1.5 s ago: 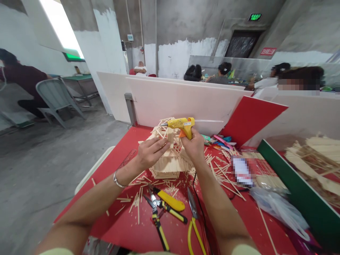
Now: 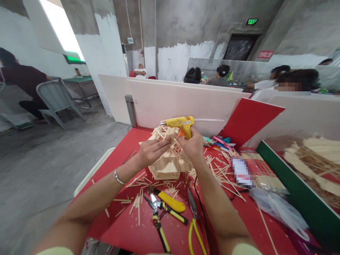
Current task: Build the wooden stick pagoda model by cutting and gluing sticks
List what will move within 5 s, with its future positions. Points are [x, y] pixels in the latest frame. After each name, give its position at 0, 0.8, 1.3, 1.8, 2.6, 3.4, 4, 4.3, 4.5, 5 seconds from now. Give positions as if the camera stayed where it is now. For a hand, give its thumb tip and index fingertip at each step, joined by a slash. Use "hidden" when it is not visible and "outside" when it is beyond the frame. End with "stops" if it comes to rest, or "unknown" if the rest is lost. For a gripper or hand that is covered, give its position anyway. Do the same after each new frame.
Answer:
yellow hot glue gun: [183, 123] [175, 121] stops
left hand: [165, 149]/[172, 146] [165, 148]/[171, 146] [165, 148]/[171, 146] [165, 148]/[171, 146] [162, 149]/[165, 153] [170, 146]/[169, 151] [170, 147]/[169, 152] [170, 147]/[169, 151] [170, 147]/[170, 151] [172, 151]/[172, 152]

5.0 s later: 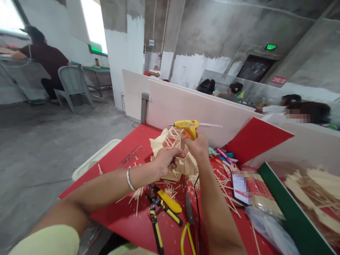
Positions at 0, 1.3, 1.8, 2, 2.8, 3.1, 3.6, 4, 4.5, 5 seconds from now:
yellow hot glue gun: [188, 126] [187, 127] [187, 127] [187, 127] [190, 129] [189, 129] [189, 130] [202, 132] [213, 141] [224, 147]
left hand: [183, 153]/[182, 154] [178, 161]/[181, 148] [176, 162]/[180, 149] [176, 160]/[179, 149] [183, 159]/[181, 152] [185, 158]/[182, 153] [185, 158]/[183, 152] [179, 158]/[178, 158] [162, 143]/[164, 143] [174, 151]/[171, 143]
right hand: [184, 135]/[189, 133] [180, 135]/[187, 135] [179, 135]/[187, 135] [180, 136]/[186, 135] [185, 136]/[190, 135] [185, 136]/[190, 134] [185, 137]/[189, 135] [199, 146]/[200, 139] [213, 154]/[212, 148] [221, 159]/[224, 155]

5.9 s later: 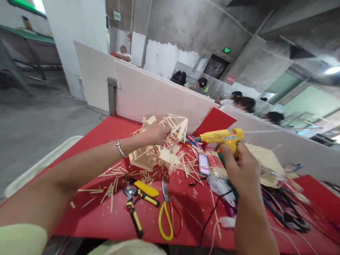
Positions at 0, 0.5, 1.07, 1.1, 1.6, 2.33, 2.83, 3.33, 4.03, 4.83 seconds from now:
yellow hot glue gun: [224, 137] [216, 130] [210, 129] [210, 129] [210, 130] [211, 131] [224, 154] [187, 184] stops
wooden stick pagoda model: [159, 143] [164, 143] [164, 143] [164, 143] [164, 143] [163, 142] [159, 142] [156, 142] [151, 140] [151, 140]
left hand: [165, 139]/[167, 136] [174, 143]/[177, 143] [174, 143]/[178, 142] [174, 142]/[178, 143] [175, 144]/[178, 144] [174, 144]/[177, 144] [158, 140]/[163, 137] unknown
right hand: [222, 146]/[230, 155] [216, 137]/[224, 131] [213, 135]/[217, 124] [213, 135]/[217, 124] [215, 137]/[217, 126] [213, 138]/[218, 128] [216, 162]/[230, 159] [181, 189]/[187, 190] [172, 162]/[171, 162] [160, 147]/[160, 141]

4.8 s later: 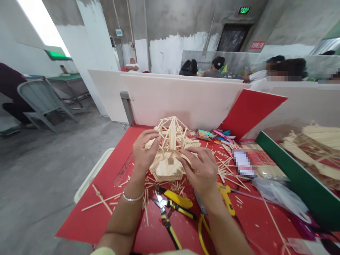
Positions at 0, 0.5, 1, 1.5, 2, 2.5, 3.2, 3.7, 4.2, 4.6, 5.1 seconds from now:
thin wooden stick: [100, 203] [100, 203] [100, 203] [100, 203] [100, 203] [125, 193] [171, 173] [165, 162] [164, 156] [164, 157] [166, 150]
left hand: [159, 138]/[161, 137] [160, 138]/[161, 137] [154, 142]/[155, 142] [139, 178]/[141, 179] [127, 186]/[133, 188] [122, 194]/[123, 196] [154, 190]/[155, 190] [161, 148]/[161, 149] [163, 142]/[162, 143] [160, 140]/[160, 142] [167, 134]/[166, 135]
right hand: [182, 157]/[181, 150] [177, 155]/[177, 148] [190, 173]/[189, 168] [177, 207]/[174, 203] [167, 215]/[165, 210] [157, 221]/[156, 219] [166, 183]/[160, 184] [165, 168]/[160, 165] [165, 165]/[161, 164] [168, 167]/[164, 167] [165, 161]/[163, 162]

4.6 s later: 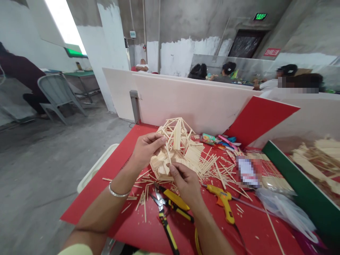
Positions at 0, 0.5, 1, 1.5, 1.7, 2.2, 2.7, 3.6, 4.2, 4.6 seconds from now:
black and yellow snips: [167, 210] [167, 210] [167, 210] [167, 210] [167, 210] [167, 210] [167, 210] [167, 210] [167, 223] [166, 214]
thin wooden stick: [168, 155] [171, 149] [171, 149] [172, 149] [172, 150] [172, 150] [171, 151] [169, 208] [170, 194] [161, 191]
left hand: [166, 138]/[166, 141] [173, 133]/[172, 135] [174, 134]/[172, 138] [175, 134]/[171, 140] [175, 134]/[172, 139] [175, 134]/[172, 138] [173, 134]/[172, 138] [165, 214]/[171, 215] [164, 203]/[167, 204] [154, 201]/[157, 202]
right hand: [171, 166]/[167, 166] [169, 160]/[166, 160] [169, 159]/[166, 162] [170, 157]/[166, 160] [171, 156]/[166, 158] [174, 151]/[167, 154] [173, 151]/[167, 154] [175, 219]/[175, 217] [174, 236]/[179, 216] [166, 230]/[174, 210]

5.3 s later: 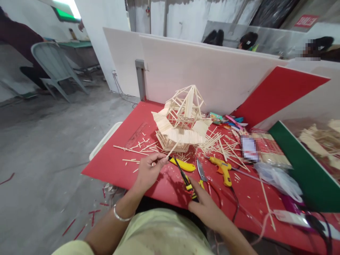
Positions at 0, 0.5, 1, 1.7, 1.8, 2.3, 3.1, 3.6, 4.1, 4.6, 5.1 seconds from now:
black and yellow snips: [188, 183] [180, 174] [178, 183] [182, 188] [181, 189] [183, 184] [175, 181] [176, 177] stops
thin wooden stick: [169, 153] [177, 156] [173, 166] [174, 167] [173, 168] [154, 164] [169, 159] [185, 148] [186, 112] [183, 109] [184, 108]
left hand: [166, 159]/[167, 160] [168, 163]/[171, 167] [167, 173]/[167, 180] [168, 173]/[168, 180] [167, 173]/[167, 180] [153, 166]/[154, 170] [164, 153]/[163, 153] [164, 145]/[162, 143] [174, 105]/[173, 108] [186, 102]/[184, 102] [188, 101]/[185, 104]
right hand: [191, 200]/[183, 178] [182, 186]/[181, 168] [181, 196]/[177, 174] [185, 207]/[178, 198] [185, 212]/[178, 203] [185, 196]/[181, 190] [174, 169]/[175, 160] [193, 157]/[191, 154] [188, 126]/[186, 122] [183, 120]/[182, 115] [182, 120]/[182, 116]

